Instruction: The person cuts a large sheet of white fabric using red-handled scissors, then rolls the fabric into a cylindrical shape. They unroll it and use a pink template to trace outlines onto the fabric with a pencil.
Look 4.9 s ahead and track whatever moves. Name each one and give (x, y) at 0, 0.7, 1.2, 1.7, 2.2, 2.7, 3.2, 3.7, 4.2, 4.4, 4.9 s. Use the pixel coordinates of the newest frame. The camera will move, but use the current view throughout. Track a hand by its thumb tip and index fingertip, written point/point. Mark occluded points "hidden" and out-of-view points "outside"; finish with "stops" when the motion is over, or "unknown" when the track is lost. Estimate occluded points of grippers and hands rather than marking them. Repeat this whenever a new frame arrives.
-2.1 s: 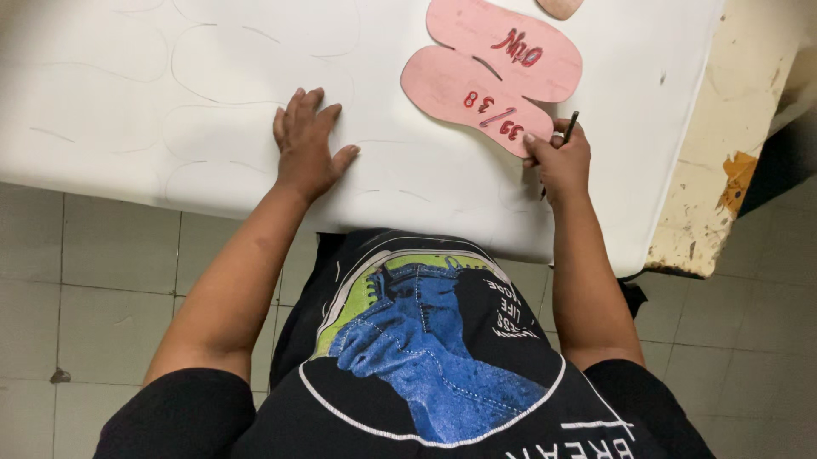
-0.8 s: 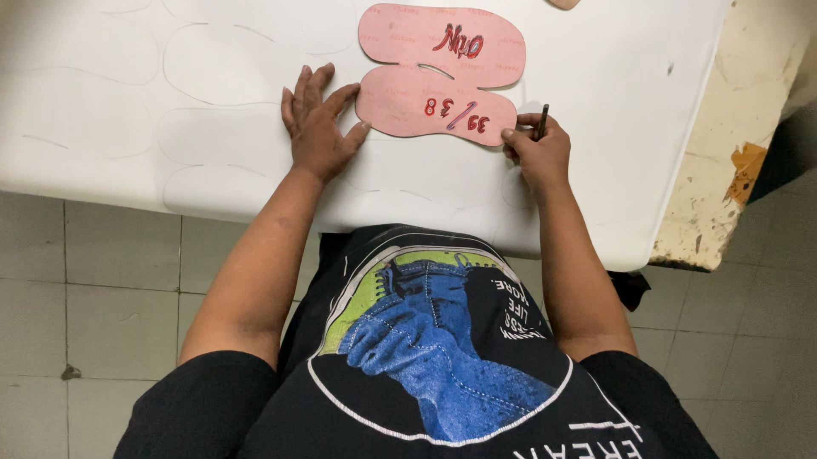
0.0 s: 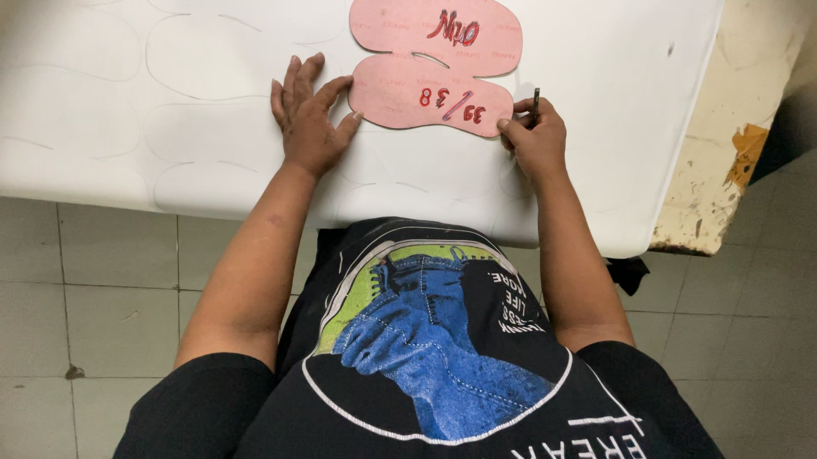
dark pencil: (535, 107) (533, 109) (528, 111) (438, 87) (395, 114) (370, 44) outside outside (511, 81) (545, 115) (445, 127)
left hand: (360, 118)/(351, 85) (358, 117)/(340, 88) (367, 119)/(375, 102) (466, 179)/(449, 120) (463, 189)/(459, 155) (454, 186)/(444, 126) (446, 186)/(438, 130) (444, 188)/(443, 123) (442, 188)/(446, 124) (446, 175)/(445, 127) (449, 74)/(455, 102)
right hand: (502, 121)/(513, 113) (500, 120)/(508, 115) (500, 124)/(511, 120) (425, 89)/(429, 88) (381, 124)/(395, 122) (354, 48)/(364, 50) outside outside (501, 79)/(501, 81) (532, 110)/(532, 113) (428, 130)/(434, 126)

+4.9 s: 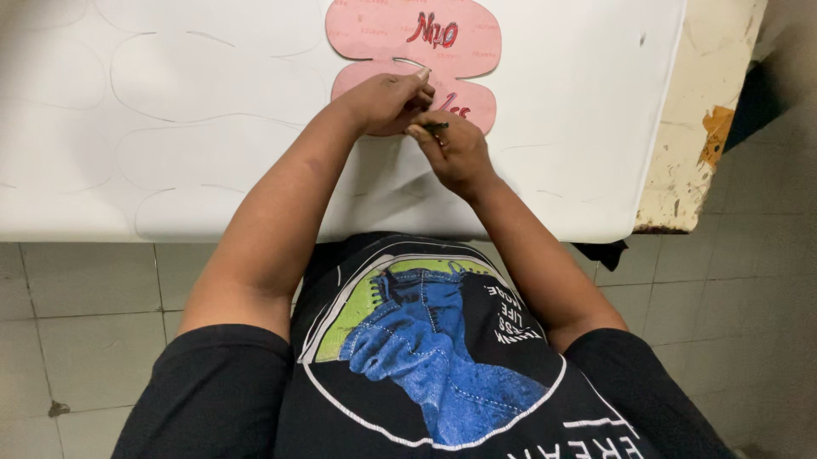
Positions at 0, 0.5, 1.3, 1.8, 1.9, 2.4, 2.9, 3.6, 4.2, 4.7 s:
pink double-sole template: (414, 66) (412, 63) (411, 65) (408, 68) (405, 70) (571, 80) (552, 79) stops
dark pencil: (431, 128) (462, 64) (424, 49) (509, 96) (486, 106) (657, 121) (624, 119) stops
left hand: (429, 73)/(436, 100) (418, 129)/(423, 113) (415, 139)/(426, 114) (410, 136)/(416, 114) (408, 133)/(410, 103) (410, 127)/(399, 91) (481, 134)/(479, 95) (482, 135)/(481, 99) stops
right hand: (414, 132)/(419, 127) (456, 61)/(452, 61) (418, 48)/(419, 51) (486, 102)/(484, 107) (467, 118)/(471, 125) (623, 128)/(635, 119) (600, 125)/(609, 113) (602, 123)/(609, 117) stops

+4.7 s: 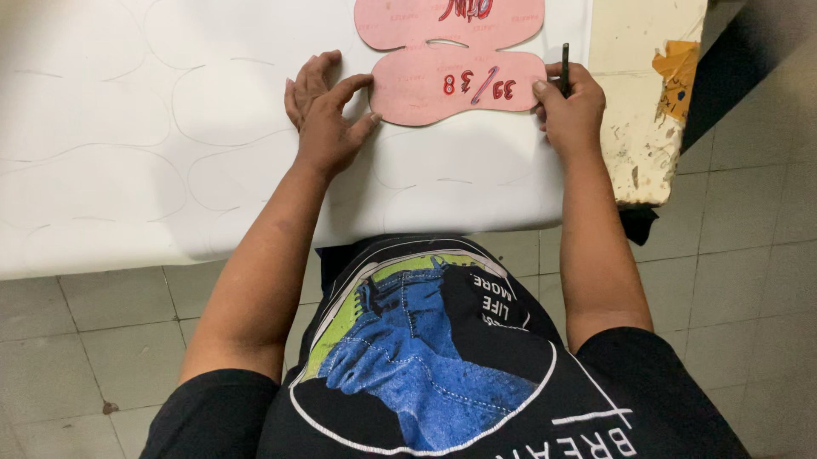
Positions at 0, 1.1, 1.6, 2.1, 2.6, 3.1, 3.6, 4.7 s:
dark pencil: (564, 70) (497, 41) (389, 92) (430, 22) outside outside (535, 46) (498, 84)
left hand: (380, 121)/(372, 85) (471, 153)/(454, 98) (479, 155)/(487, 120) (478, 170)/(461, 89) (470, 167)/(459, 92) (469, 172)/(460, 106) (462, 168)/(455, 105) (450, 97)/(459, 81)
right hand: (537, 83)/(543, 76) (472, 52)/(477, 55) (381, 109)/(398, 103) (406, 30)/(418, 31) outside outside (524, 45)/(525, 47) (478, 77)/(481, 79)

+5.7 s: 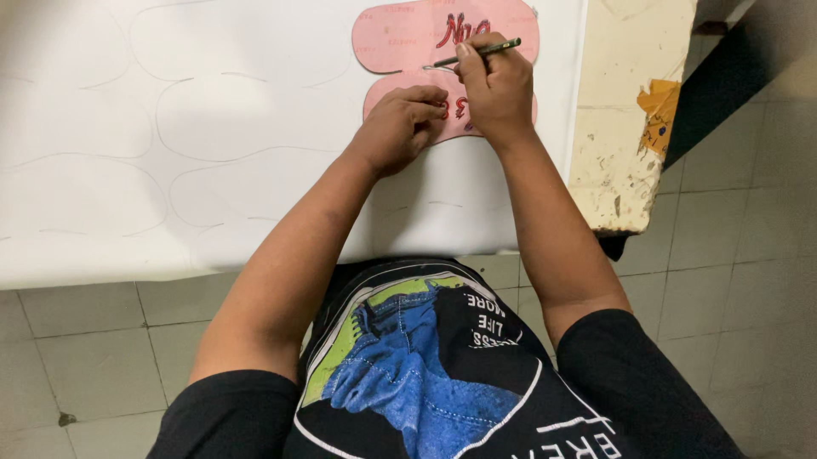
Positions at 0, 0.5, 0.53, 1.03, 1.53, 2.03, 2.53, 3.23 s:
pink double-sole template: (447, 71) (444, 72) (444, 71) (443, 72) (417, 138) (334, 143) (337, 158) (314, 156)
dark pencil: (472, 54) (516, 66) (528, 70) (576, 258) outside (490, 217) (475, 210) (474, 169)
left hand: (432, 129)/(444, 119) (437, 131)/(442, 119) (442, 133)/(444, 121) (412, 127)/(365, 76) (378, 130)/(364, 128) (331, 192)/(322, 183) (327, 192)/(321, 180) (309, 197)/(301, 185)
right hand: (464, 46)/(464, 51) (502, 56)/(501, 64) (514, 53)/(511, 68) outside outside (464, 225)/(458, 219) (453, 223)/(446, 216) (455, 174)/(445, 165)

